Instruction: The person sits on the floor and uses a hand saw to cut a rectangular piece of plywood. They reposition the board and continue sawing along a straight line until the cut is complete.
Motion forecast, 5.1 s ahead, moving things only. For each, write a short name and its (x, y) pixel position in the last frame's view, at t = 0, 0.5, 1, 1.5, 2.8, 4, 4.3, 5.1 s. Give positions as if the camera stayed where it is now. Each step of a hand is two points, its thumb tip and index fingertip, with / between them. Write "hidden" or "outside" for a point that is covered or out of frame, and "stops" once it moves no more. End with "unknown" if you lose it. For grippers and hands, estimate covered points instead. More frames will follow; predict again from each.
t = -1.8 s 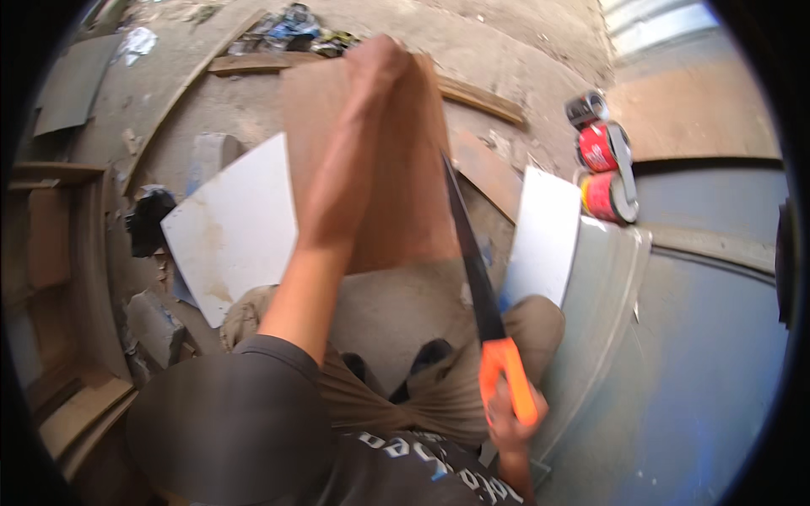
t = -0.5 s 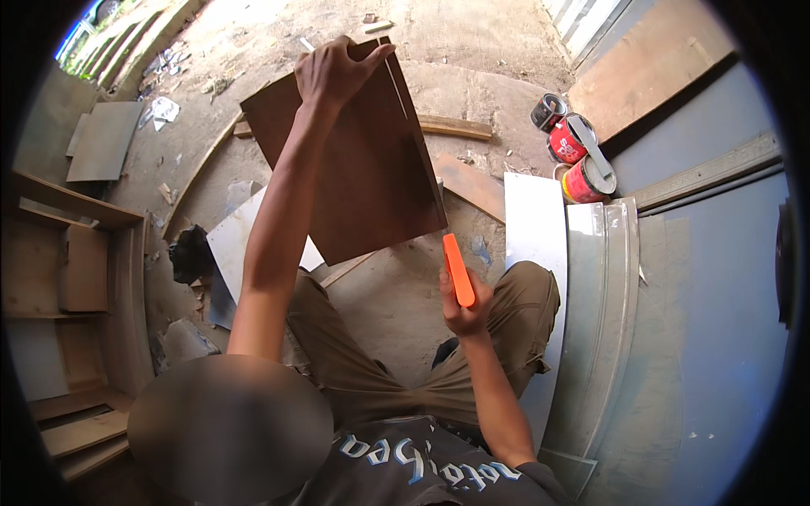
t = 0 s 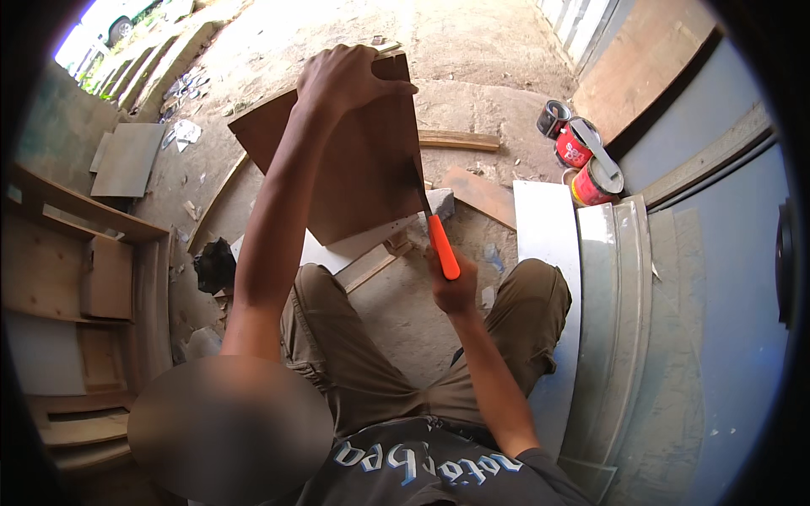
hand saw with orange handle: (430, 215) (436, 244) (433, 246) (434, 226) (421, 202) (436, 243) (438, 231) (463, 279)
brown rectangular plywood board: (344, 152) (333, 160) (346, 171) (343, 161) (351, 168) (375, 214) (375, 214) (386, 220)
left hand: (414, 92)/(364, 73) (378, 87)/(322, 95) (401, 100)/(365, 93) (387, 75)/(344, 83) (380, 84)/(340, 80) (404, 133)/(383, 145) (402, 129)/(384, 147) (415, 122)/(388, 141)
right hand: (428, 250)/(432, 255) (444, 291)/(449, 296) (435, 294)/(442, 305) (437, 265)/(439, 279) (418, 236)/(426, 254) (436, 280)/(444, 297) (439, 268)/(447, 283) (474, 331)/(477, 328)

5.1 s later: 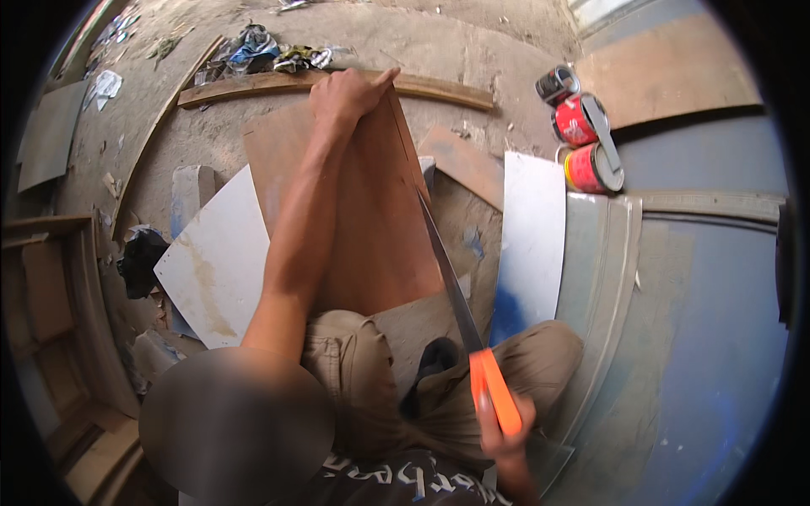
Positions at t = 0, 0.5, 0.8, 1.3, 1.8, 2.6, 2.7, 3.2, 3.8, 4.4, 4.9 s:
hand saw with orange handle: (466, 323) (466, 305) (471, 364) (460, 352) (449, 337) (481, 371) (472, 322) (479, 316) (467, 322) (483, 370) (473, 353)
brown rectangular plywood board: (347, 202) (345, 197) (355, 194) (350, 196) (351, 199) (368, 192) (364, 189) (367, 189) (364, 192) (358, 188) (350, 188)
left hand: (398, 69)/(352, 90) (399, 76)/(349, 93) (412, 81)/(363, 89) (414, 78)/(362, 87) (425, 89)/(372, 94) (438, 76)/(386, 83) (436, 84)/(386, 90) (432, 80)/(381, 85) (436, 83)/(385, 83) (431, 78)/(379, 81) (421, 74)/(371, 77)
right hand: (481, 395)/(482, 388) (480, 368)/(481, 375) (480, 443)/(483, 437) (468, 427)/(466, 420) (455, 407)/(457, 407) (491, 453)/(490, 440) (477, 390)/(475, 388) (480, 379)/(480, 382) (469, 391)/(465, 396) (498, 446)/(495, 439) (485, 434)/(482, 425)

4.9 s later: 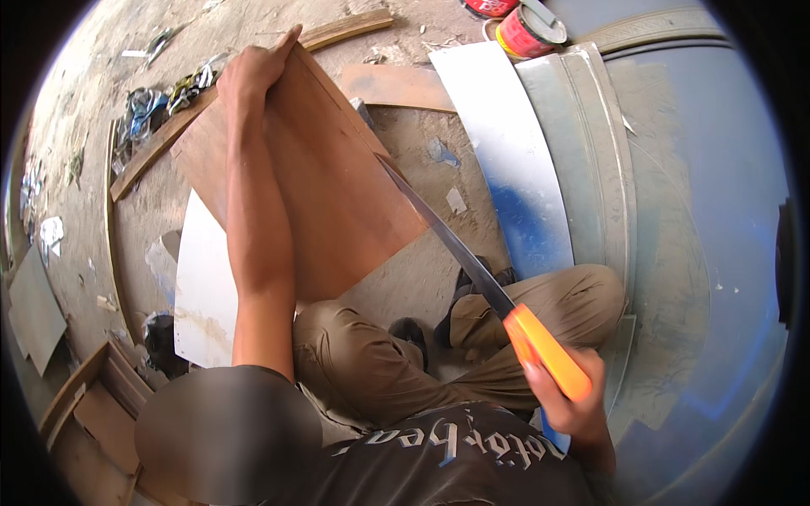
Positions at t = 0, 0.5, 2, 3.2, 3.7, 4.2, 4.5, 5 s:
hand saw with orange handle: (485, 282) (486, 282) (483, 294) (450, 224) (378, 93) (382, 76) (385, 85) (400, 2)
brown rectangular plywood board: (300, 171) (300, 169) (306, 173) (313, 173) (306, 172) (306, 174) (304, 180) (281, 177)
left hand: (303, 31)/(263, 62) (308, 36)/(266, 65) (323, 33)/(282, 63) (304, 33)/(283, 53) (298, 33)/(273, 52) (295, 32)/(272, 54) (320, 40)/(277, 68) unknown
right hand: (530, 365)/(524, 355) (532, 361)/(525, 345) (526, 373)/(517, 357) (459, 310)/(455, 321) (353, 134)/(379, 138) (363, 113)/(380, 128) (357, 113)/(377, 128) (356, 82)/(379, 80)

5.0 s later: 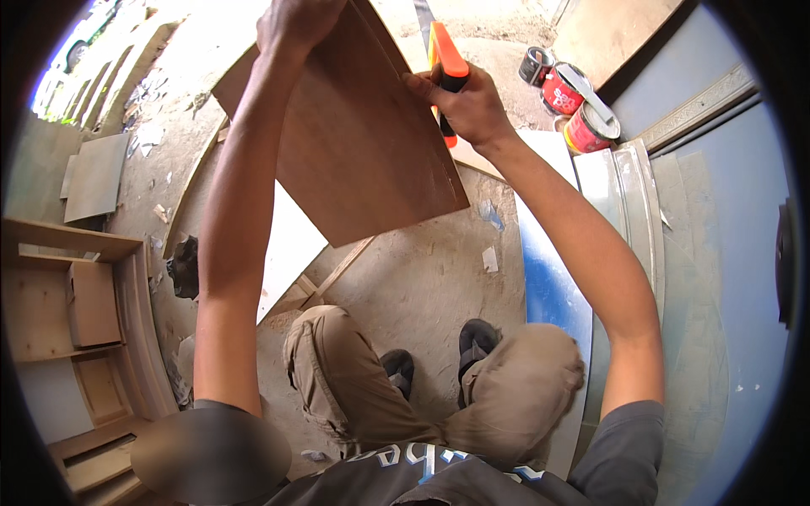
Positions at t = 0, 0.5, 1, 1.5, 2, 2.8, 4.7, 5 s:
hand saw with orange handle: (438, 44) (352, 96) (380, 181) (406, 212) (394, 246) (376, 248) (452, 175) (464, 95)
brown rectangular plywood board: (348, 126) (223, 180) (222, 195) (253, 122) (265, 118) (229, 135) (326, 151) (313, 129)
left hand: outside/(320, 13) (58, 160)/(98, 131) (88, 174)/(102, 159) (124, 106)/(147, 104) (143, 117)/(143, 115) (128, 135)/(135, 130) (196, 155)/(205, 147) (169, 193)/(200, 175)
right hand: (406, 81)/(423, 91) (353, 155)/(363, 154) (380, 253)/(392, 243) (460, 295)/(459, 295) (458, 330)/(465, 319) (451, 331)/(458, 322) (427, 166)/(432, 165) (431, 119)/(436, 112)

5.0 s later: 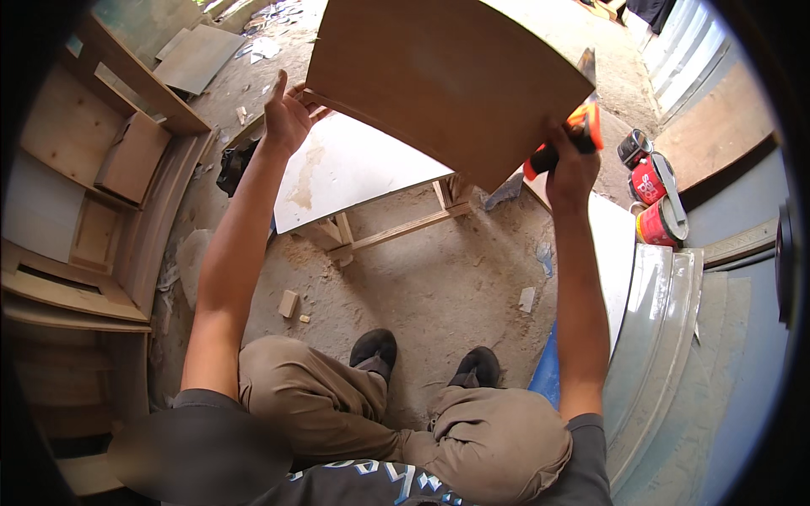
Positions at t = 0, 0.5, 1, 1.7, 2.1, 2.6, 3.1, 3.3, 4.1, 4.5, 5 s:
hand saw with orange handle: (585, 116) (549, 145) (562, 207) (547, 189) (574, 188) (526, 276) (522, 301) (517, 265) (503, 250) (532, 251) (521, 292)
brown rectangular plywood board: (445, 82) (417, 146) (426, 176) (455, 140) (465, 151) (463, 154) (462, 154) (461, 150) (471, 162) stops
left hand: (283, 72)/(317, 76) (337, 93)/(348, 91) (373, 102)/(381, 93) (506, 73)/(484, 76) (525, 81)/(502, 87) (531, 87)/(511, 96) (532, 83)/(513, 93) (527, 79)/(511, 91) (549, 104)/(539, 112) (539, 94)/(524, 102) (542, 89)/(513, 94)
right hand: (550, 123)/(555, 121) (521, 216)/(544, 219) (529, 212)/(541, 215) (512, 211)/(529, 223) (561, 225)/(566, 239) (515, 365)/(504, 389) (500, 384)/(504, 394) (500, 328)/(504, 334) (481, 296)/(480, 312) (529, 290)/(525, 312) (500, 356)/(509, 360)

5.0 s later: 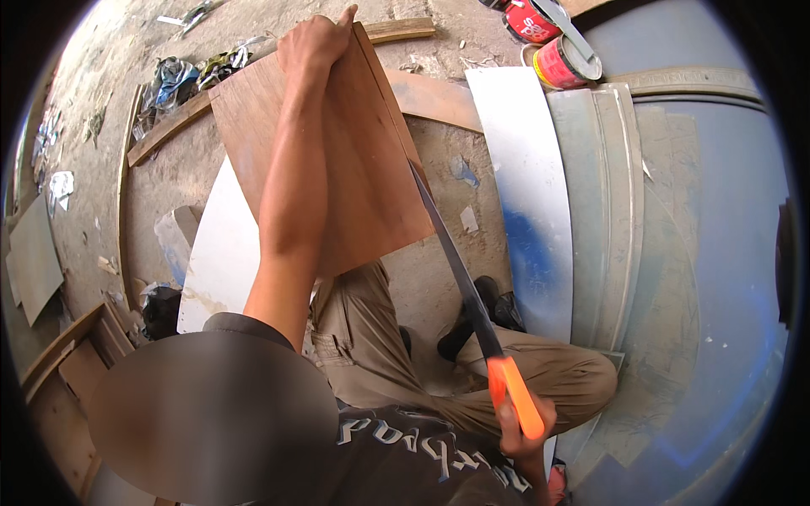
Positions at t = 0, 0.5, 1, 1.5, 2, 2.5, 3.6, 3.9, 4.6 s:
hand saw with orange handle: (481, 323) (444, 266) (442, 212) (459, 242) (457, 240) (438, 234) (473, 306) (448, 240) (463, 305)
brown rectangular plywood board: (324, 149) (327, 154) (310, 138) (309, 139) (309, 141) (313, 140) (314, 138) (318, 136) (306, 137)
left hand: (355, 9)/(318, 33) (361, 15)/(331, 33) outside/(311, 18) outside/(302, 17) (339, 1)/(308, 21) (350, 3)/(320, 20) (361, 6)/(327, 23) (359, 2)/(325, 21) outside/(320, 20)
right hand: (496, 406)/(502, 395) (453, 328)/(456, 330) (460, 277)/(459, 272) (491, 315)/(488, 315) (479, 312)/(484, 323) (467, 313)/(467, 316) (489, 382)/(486, 376) (475, 318)/(475, 324) (480, 362)/(477, 353)

